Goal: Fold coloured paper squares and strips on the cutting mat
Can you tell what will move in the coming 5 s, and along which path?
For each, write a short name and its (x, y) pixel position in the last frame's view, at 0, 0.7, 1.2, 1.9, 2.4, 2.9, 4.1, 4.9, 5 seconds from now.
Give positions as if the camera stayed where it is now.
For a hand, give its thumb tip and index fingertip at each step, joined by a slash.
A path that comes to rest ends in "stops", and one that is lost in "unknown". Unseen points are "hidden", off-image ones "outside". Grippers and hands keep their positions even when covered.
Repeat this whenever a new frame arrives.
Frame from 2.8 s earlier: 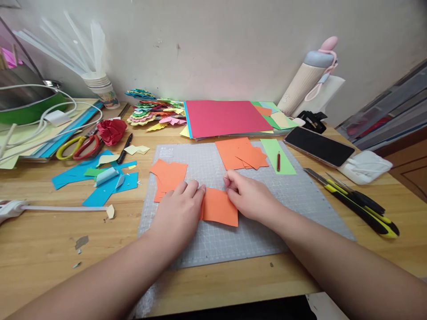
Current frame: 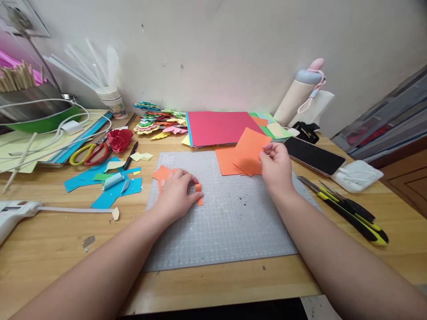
stack of orange paper squares: (229, 163) (235, 159) (238, 159) (223, 153) (224, 164) (225, 159) stops
left hand: (201, 192)/(198, 187) (207, 179)/(203, 169) (225, 147)/(223, 151) (218, 167)/(213, 156) (214, 170)/(208, 155) (210, 165)/(211, 149) (209, 177)/(210, 166) (218, 184)/(234, 168) (221, 185)/(238, 168)
right hand: (261, 154)/(264, 149) (244, 166)/(251, 157) (244, 166)/(250, 158) (233, 164)/(234, 152) (227, 171)/(228, 160) (228, 170)/(227, 158) (228, 172)/(227, 158) stops

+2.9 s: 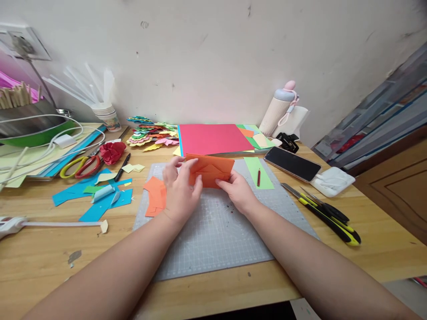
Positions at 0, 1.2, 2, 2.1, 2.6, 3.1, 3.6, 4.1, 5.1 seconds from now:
left hand: (198, 176)/(198, 161) (199, 187)/(200, 177) (207, 194)/(221, 178) (209, 195)/(224, 178) (207, 193)/(203, 173) (202, 191)/(209, 169) (197, 184)/(186, 161) (207, 178)/(195, 165) (169, 198)/(159, 189)
right hand: (215, 180)/(215, 169) (216, 182)/(214, 169) (215, 186)/(212, 170) (214, 185)/(212, 170) (216, 187)/(212, 171) (216, 187)/(212, 170) (218, 185)/(214, 170) (219, 182)/(215, 167) (224, 176)/(225, 170)

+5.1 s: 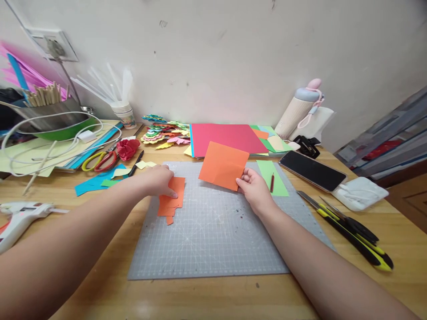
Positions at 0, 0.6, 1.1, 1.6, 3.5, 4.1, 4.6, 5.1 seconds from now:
orange paper scraps: (172, 196) (172, 198) (164, 187) (114, 174) (109, 183) stops
stack of coloured sheets with red top: (227, 136) (227, 136) (227, 136) (227, 136) (232, 132) (239, 132) (237, 132) (236, 133)
left hand: (178, 196)/(168, 187) (174, 201)/(170, 189) (164, 186)/(161, 184) (117, 180)/(102, 172) unknown
right hand: (235, 179)/(235, 172) (234, 180)/(235, 172) (235, 180)/(235, 172) (231, 183)/(231, 176) (219, 159)/(213, 153) (228, 137)/(228, 124) (221, 142)/(216, 134) (215, 145)/(215, 148)

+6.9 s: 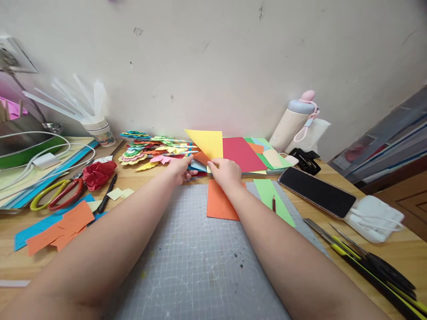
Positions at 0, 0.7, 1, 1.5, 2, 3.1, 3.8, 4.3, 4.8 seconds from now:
bright blue paper strips: hidden (197, 169) (188, 180) (157, 266) (149, 277) (159, 286) (188, 279) (187, 277) (183, 264)
short red pencil: (274, 204) (274, 204) (274, 204) (274, 204) (274, 204) (200, 272) (218, 268) (215, 272) (210, 174)
stack of coloured sheets with red top: (232, 152) (231, 152) (230, 152) (222, 154) (218, 160) stops
right hand: (210, 162)/(211, 168) (206, 165)/(206, 167) (207, 165)/(206, 169) (200, 180)/(201, 178) (258, 176)/(256, 178) (162, 288)/(186, 282) (193, 282)/(207, 281) (190, 280)/(203, 282) (201, 184)/(206, 175)

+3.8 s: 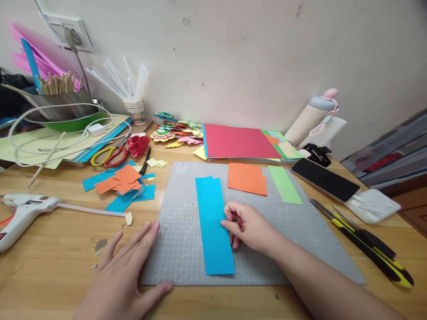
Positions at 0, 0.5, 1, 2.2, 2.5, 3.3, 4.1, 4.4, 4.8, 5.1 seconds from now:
bright blue paper strips: (213, 225) (212, 225) (208, 216) stops
short red pencil: (237, 221) (234, 224) (230, 155) (239, 144) (231, 149) stops
stack of coloured sheets with red top: (240, 142) (240, 142) (240, 142) (253, 139) (248, 138) (250, 138) stops
light blue paper strip: (221, 147) (221, 147) (221, 147) (221, 147) (221, 147) (218, 143) (232, 227) stops
pale yellow paper strip: hidden hidden hidden hidden hidden hidden (210, 147) (205, 148) (253, 194) (253, 218)
left hand: (167, 278)/(161, 226) (190, 242)/(190, 204) (213, 148)/(211, 143) (208, 141)/(217, 140) (216, 142)/(223, 146) (218, 145)/(219, 151) (219, 155)/(212, 147) (202, 148)/(201, 140) (240, 191)/(249, 196) (246, 245)/(248, 244)
right hand: (221, 223)/(231, 223) (218, 223)/(228, 224) (223, 161)/(228, 154) (235, 141)/(236, 145) (226, 150)/(225, 144) (229, 143)/(228, 149) stops

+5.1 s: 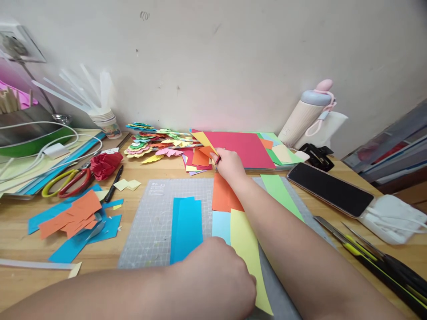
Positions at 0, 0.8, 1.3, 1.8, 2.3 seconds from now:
pale yellow paper strip: (246, 249) (246, 261) stops
red paper strip: (193, 159) (193, 159) (193, 159) (201, 162) (202, 161)
left hand: (233, 305)/(236, 301) (187, 170)/(195, 172) (195, 163)/(204, 153) (186, 159)/(195, 156) (190, 166)/(197, 170)

